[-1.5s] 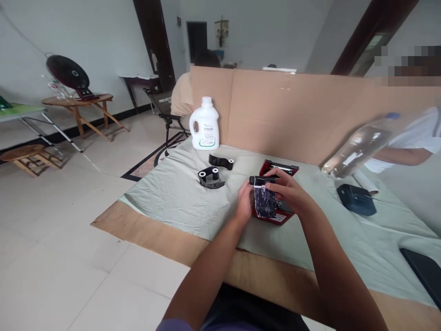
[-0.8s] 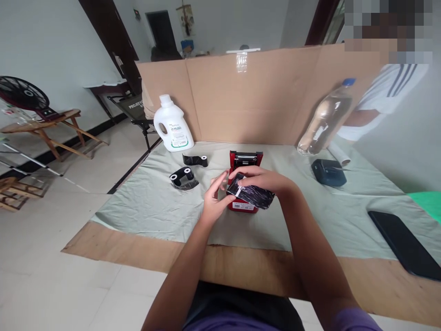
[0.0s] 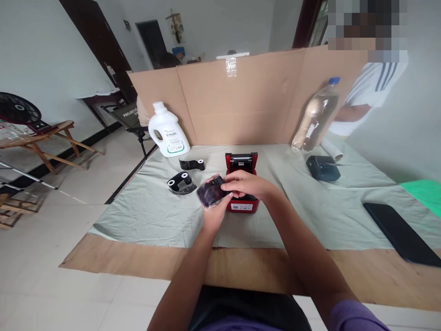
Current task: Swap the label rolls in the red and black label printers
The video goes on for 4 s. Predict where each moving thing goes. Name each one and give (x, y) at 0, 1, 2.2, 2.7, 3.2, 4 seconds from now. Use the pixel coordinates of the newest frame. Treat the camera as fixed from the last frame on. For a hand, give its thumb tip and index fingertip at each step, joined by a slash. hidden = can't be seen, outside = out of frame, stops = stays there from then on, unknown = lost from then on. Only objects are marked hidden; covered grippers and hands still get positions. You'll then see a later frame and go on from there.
black label roll: (214, 190) (241, 186) hidden hidden hidden hidden
black label roll: (197, 165) (197, 165) (197, 165) (197, 164) (186, 171) (164, 184)
left hand: (231, 191)/(215, 179) (239, 200)/(245, 192) (221, 180)/(227, 179) (197, 165)/(200, 162) unknown
right hand: (221, 188)/(229, 193) (240, 178)/(246, 184) (258, 184)/(253, 185) (260, 184)/(253, 185) (259, 183)/(253, 185) (257, 186)/(255, 171)

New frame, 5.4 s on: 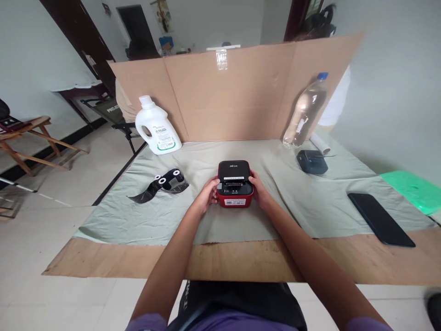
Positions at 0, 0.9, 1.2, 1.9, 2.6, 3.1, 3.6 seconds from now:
red label printer: (234, 184) (235, 183) (236, 183) (236, 183) (234, 184) (199, 149) (165, 153)
left hand: (221, 180)/(222, 179) (220, 178)/(219, 186) (221, 182)/(222, 180) (220, 180)/(221, 179) (219, 186)/(219, 180) (186, 158)/(189, 147) (154, 157)/(157, 151)
right hand: (248, 176)/(245, 168) (250, 174)/(246, 170) (249, 178)/(246, 170) (249, 177)/(246, 170) (248, 191)/(247, 177) (202, 165)/(210, 143) unknown

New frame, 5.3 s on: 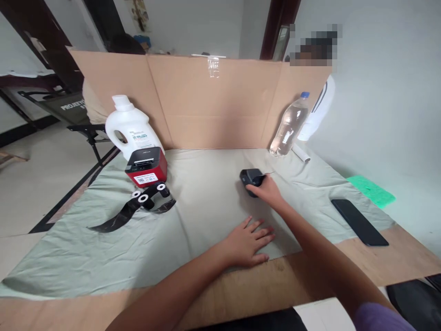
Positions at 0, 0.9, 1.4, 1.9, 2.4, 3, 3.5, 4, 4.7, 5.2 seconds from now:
black label printer: (252, 180) (233, 190) stops
left hand: (271, 260)/(275, 236) (270, 259)/(276, 236) (229, 189)/(230, 200) (221, 198)/(224, 188) (220, 199)/(223, 189) (218, 197)/(221, 190) (218, 197)/(221, 190) (218, 199)/(220, 190) (218, 197)/(224, 193) (219, 197)/(226, 184)
right hand: (249, 186)/(259, 178) (239, 166)/(237, 165) (232, 169)/(230, 171) (233, 168)/(231, 172) (233, 167)/(230, 174) (237, 164)/(231, 173) (240, 163)/(231, 173) (242, 163)/(233, 172) stops

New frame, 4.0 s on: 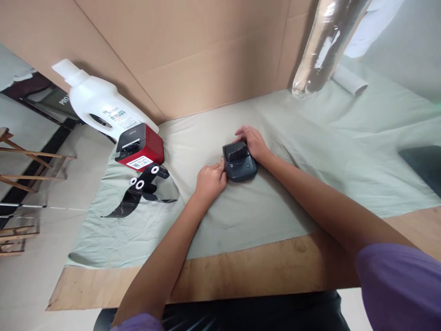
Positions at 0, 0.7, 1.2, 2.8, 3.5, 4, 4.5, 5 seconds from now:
black label roll: hidden hidden hidden (240, 152) (176, 193) (106, 237) (106, 239) (130, 216)
left hand: (222, 172)/(225, 161) (221, 171)/(229, 165) (221, 171)/(228, 154) (240, 156)/(238, 154) unknown
right hand: (244, 120)/(236, 136) (243, 120)/(237, 135) (243, 122)/(237, 134) (250, 121)/(244, 127) stops

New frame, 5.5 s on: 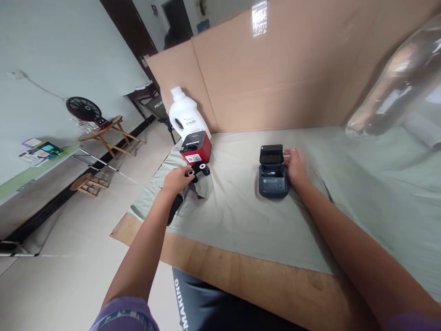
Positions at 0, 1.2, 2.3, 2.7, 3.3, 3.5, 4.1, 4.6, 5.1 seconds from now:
black label printer: (273, 176) (271, 178) (271, 178) (271, 178) (271, 178) (268, 175) (267, 182) (268, 181) (265, 182)
black label roll: (191, 176) (264, 150) (269, 155) (270, 167) (269, 173) (269, 175) (272, 190) (273, 190) hidden
left hand: (193, 176)/(193, 172) (239, 144)/(236, 149) (264, 173)/(262, 164) (263, 199)/(248, 205) (264, 199)/(266, 195) (267, 203)/(269, 183) (270, 206)/(275, 205) (270, 206)/(276, 207) (270, 208)/(275, 210)
right hand: (291, 146)/(284, 151) (267, 158)/(264, 146) (275, 157)/(272, 150) (278, 165)/(271, 161) (276, 170)/(273, 168) (275, 159)/(274, 153) (281, 170)/(274, 168) (277, 170)/(273, 160) (263, 176)/(274, 159)

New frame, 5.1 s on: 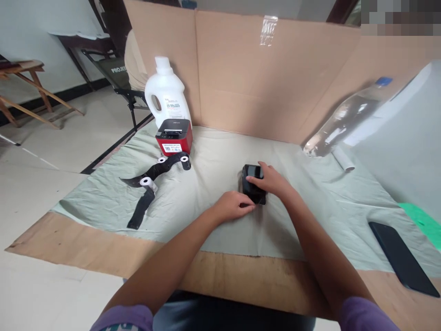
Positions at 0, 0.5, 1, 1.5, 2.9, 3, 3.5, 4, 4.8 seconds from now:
red label printer: (174, 137) (174, 137) (174, 137) (174, 137) (178, 130) (185, 121) (263, 178) (259, 181) (258, 182)
black label printer: (253, 183) (257, 175) (333, 165) (330, 169) stops
left hand: (253, 208)/(256, 210) (253, 209)/(255, 212) (252, 210)/(255, 214) (251, 211)/(254, 215) (169, 126)/(173, 123) (176, 119)/(181, 113) (254, 184)/(244, 160) (250, 183)/(243, 163) (242, 180)/(240, 169)
right hand: (248, 177)/(257, 163) (252, 181)/(261, 162) (321, 169)/(346, 160) (320, 172)/(351, 161) unknown

